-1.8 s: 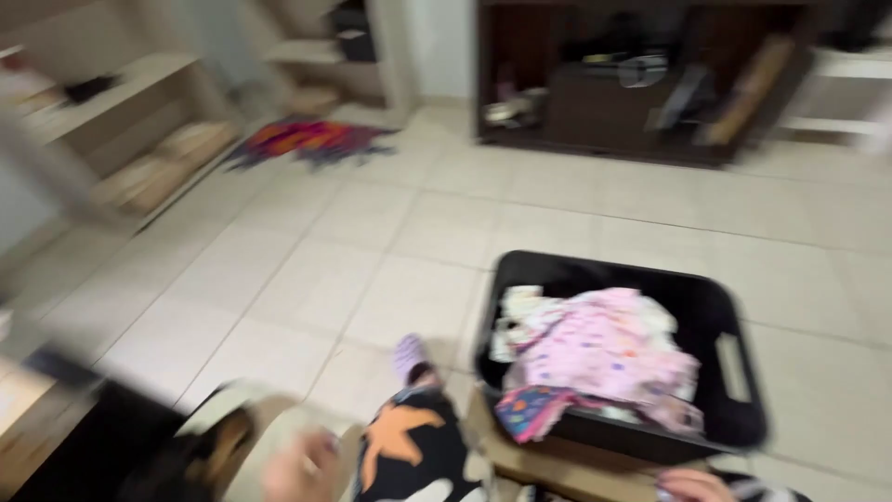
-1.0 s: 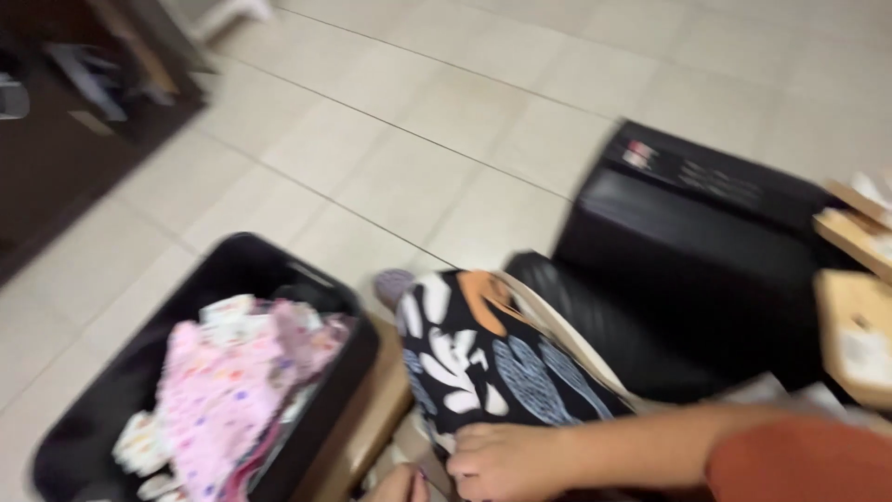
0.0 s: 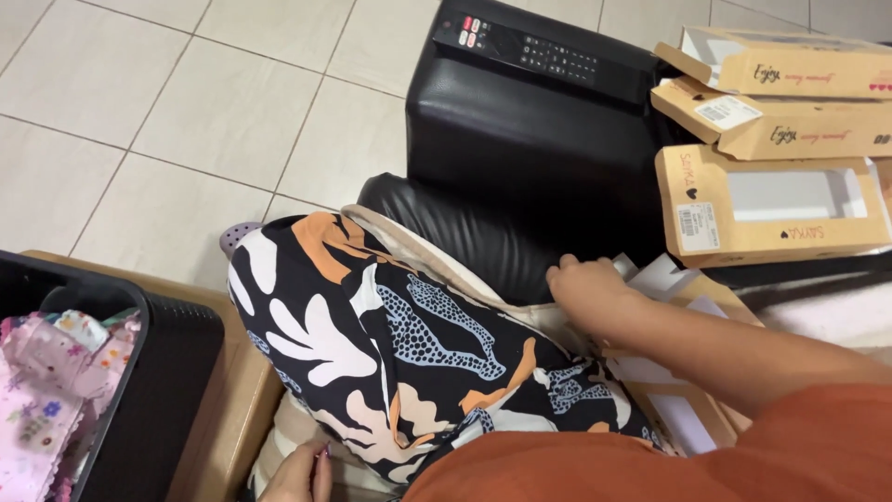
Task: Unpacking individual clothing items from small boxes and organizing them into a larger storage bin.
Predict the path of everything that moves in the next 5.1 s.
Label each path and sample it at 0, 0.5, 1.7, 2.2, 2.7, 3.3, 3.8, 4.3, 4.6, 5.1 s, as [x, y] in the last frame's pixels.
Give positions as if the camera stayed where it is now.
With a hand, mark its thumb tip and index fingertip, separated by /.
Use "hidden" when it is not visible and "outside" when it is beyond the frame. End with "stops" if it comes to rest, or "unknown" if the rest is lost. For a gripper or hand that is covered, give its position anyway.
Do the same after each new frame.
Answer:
tan cardboard window box: [690, 315] [692, 314] outside outside outside outside outside outside outside outside
left hand: [321, 452]/[332, 443] [323, 454]/[331, 446] outside outside outside unknown
right hand: [586, 303]/[563, 283] [606, 311]/[605, 302] outside outside/[27, 478] [160, 462]/[112, 397] [235, 419]/[188, 417] [234, 484]/outside [165, 434]/[118, 386] [154, 495]/[95, 490] outside

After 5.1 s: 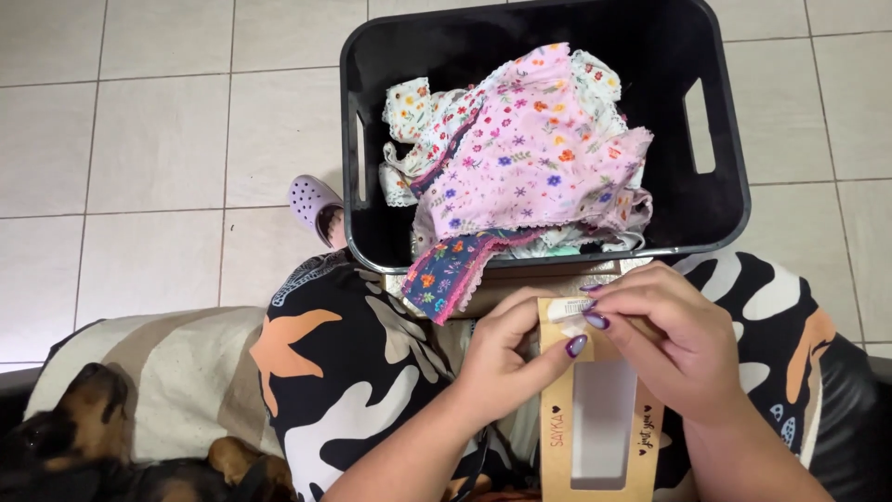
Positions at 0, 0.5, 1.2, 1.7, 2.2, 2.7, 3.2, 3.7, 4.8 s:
left hand: [573, 340]/[577, 309] [542, 323]/[575, 312] [550, 325]/[572, 328] [553, 326]/[582, 318] [554, 327]/[568, 338] [564, 339]/[585, 330] [561, 341]/[586, 331] [558, 336]/[580, 328] [564, 343]/[584, 331]
right hand: [603, 315]/[594, 308] [588, 338]/[598, 330] [581, 339]/[583, 324] [594, 337]/[592, 321] [592, 356]/[582, 340] [594, 341]/[586, 329] [605, 342]/[601, 336] [591, 342]/[586, 339] [618, 346]/[622, 313]

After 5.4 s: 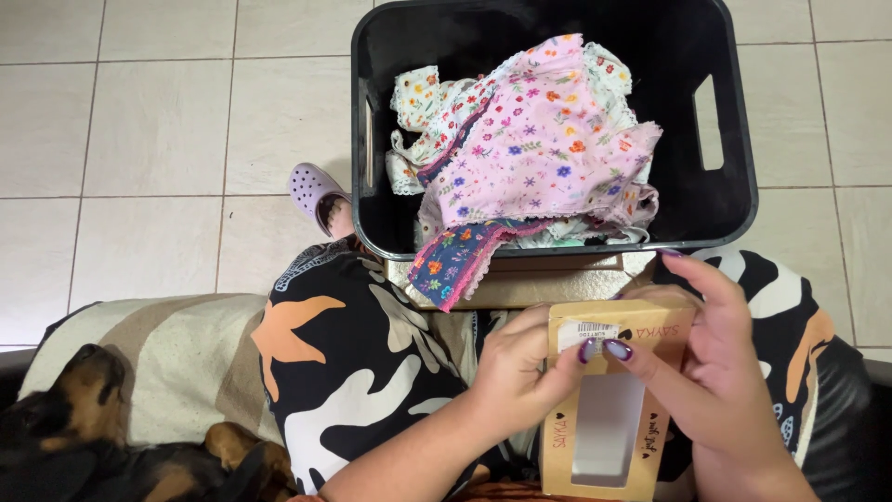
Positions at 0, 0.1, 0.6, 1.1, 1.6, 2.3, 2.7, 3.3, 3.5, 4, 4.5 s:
tan cardboard window box: [610, 404] [609, 404] [618, 414] [613, 409] [599, 392] [611, 405] [612, 408] [613, 412] [622, 414] [634, 407] [612, 387]
left hand: [582, 347]/[588, 338] [590, 351]/[595, 334] [593, 362]/[601, 350] [558, 332]/[558, 371] [527, 350]/[567, 329] [550, 362]/[566, 327] [539, 337]/[550, 326] [543, 333]/[571, 332] [560, 334]/[578, 331] [609, 394]/[595, 309] [578, 477]/[607, 340]
right hand: [622, 353]/[664, 263] [629, 359]/[668, 278] [626, 355]/[675, 271] [628, 351]/[661, 281] [639, 351]/[670, 298] [633, 350]/[655, 318] [638, 352]/[643, 321] [642, 349]/[639, 333] [632, 376]/[627, 332] [644, 381]/[663, 329] [653, 392]/[652, 356]

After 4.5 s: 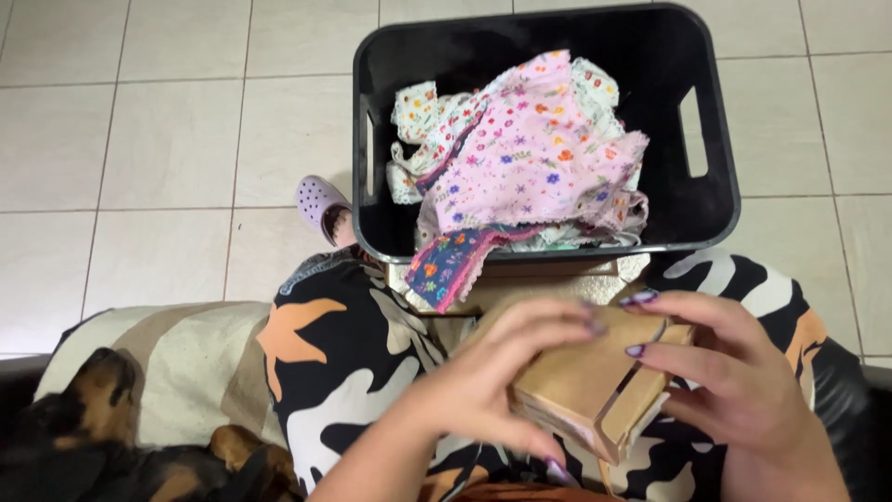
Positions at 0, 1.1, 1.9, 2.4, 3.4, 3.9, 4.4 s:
tan cardboard window box: [596, 379] [587, 365] [587, 367] [577, 356] [571, 356] [542, 402] [703, 348]
left hand: [562, 462]/[590, 332] [606, 431]/[582, 334] [603, 432]/[568, 303] [599, 424]/[551, 294] [592, 423]/[553, 305] [473, 435]/[530, 297] [498, 368]/[550, 277]
right hand: [639, 386]/[636, 351] [605, 420]/[594, 371] [598, 442]/[589, 340] [609, 462]/[589, 362] [610, 477]/[563, 392] [621, 422]/[592, 334] [735, 420]/[749, 374]

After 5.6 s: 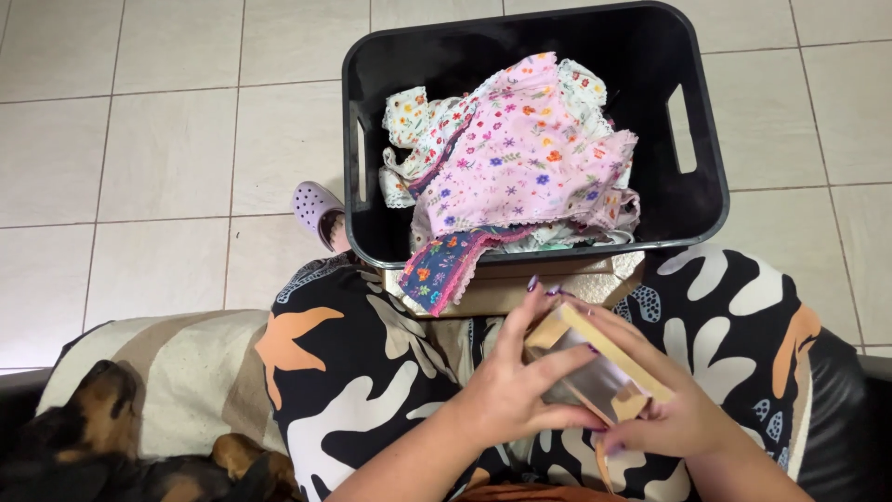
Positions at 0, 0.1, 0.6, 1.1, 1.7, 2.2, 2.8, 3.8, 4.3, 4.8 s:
tan cardboard window box: [592, 368] [592, 363] [572, 347] [556, 354] [547, 346] [551, 339] [575, 352] [562, 382] [550, 344] [541, 343]
left hand: [595, 419]/[592, 348] [589, 396]/[581, 339] [562, 368]/[540, 330] [555, 386]/[509, 337] [522, 370]/[476, 324] [523, 358]/[495, 306] [518, 372]/[495, 323] [555, 417]/[538, 355] [522, 353]/[497, 306] [522, 345]/[483, 285]
right hand: [610, 432]/[586, 315] [607, 395]/[594, 332] [594, 374]/[592, 341] [618, 353]/[615, 338] [600, 361]/[620, 314] [593, 375]/[621, 315] [637, 365]/[627, 341] [612, 378]/[595, 361] [598, 346]/[600, 288] [565, 376]/[600, 297]

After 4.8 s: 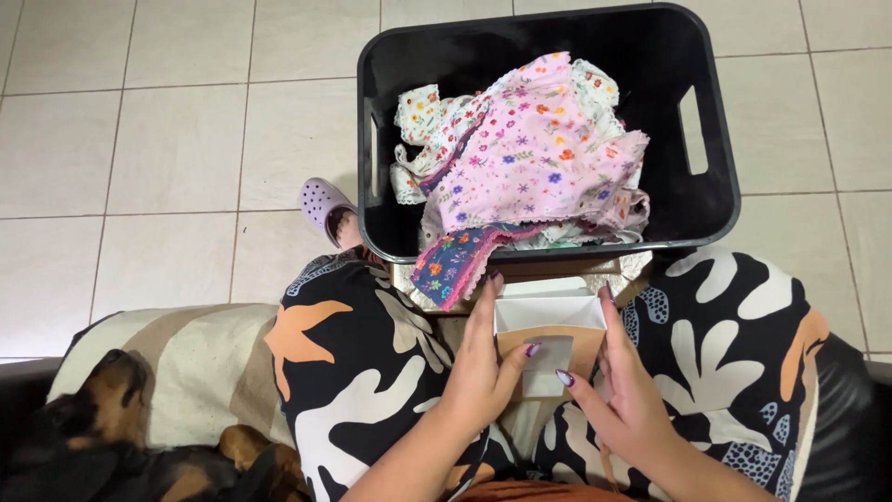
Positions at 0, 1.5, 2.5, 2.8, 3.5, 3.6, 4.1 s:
tan cardboard window box: [549, 342] [563, 317] stops
pink floral underwear: [532, 151] [532, 151] [532, 145] [544, 142] [582, 165] [589, 156] [538, 96]
left hand: [530, 343]/[492, 283] [501, 359]/[477, 327] [487, 142]/[469, 152] [488, 155]/[485, 134] [497, 167]/[519, 100] [488, 151]/[510, 103] [532, 41]/[547, 48]
right hand: [572, 375]/[608, 297] [707, 269]/[721, 233] [619, 130]/[618, 104] [635, 139]/[639, 121] [694, 166]/[714, 139] [705, 147]/[731, 122] [690, 144]/[683, 89]

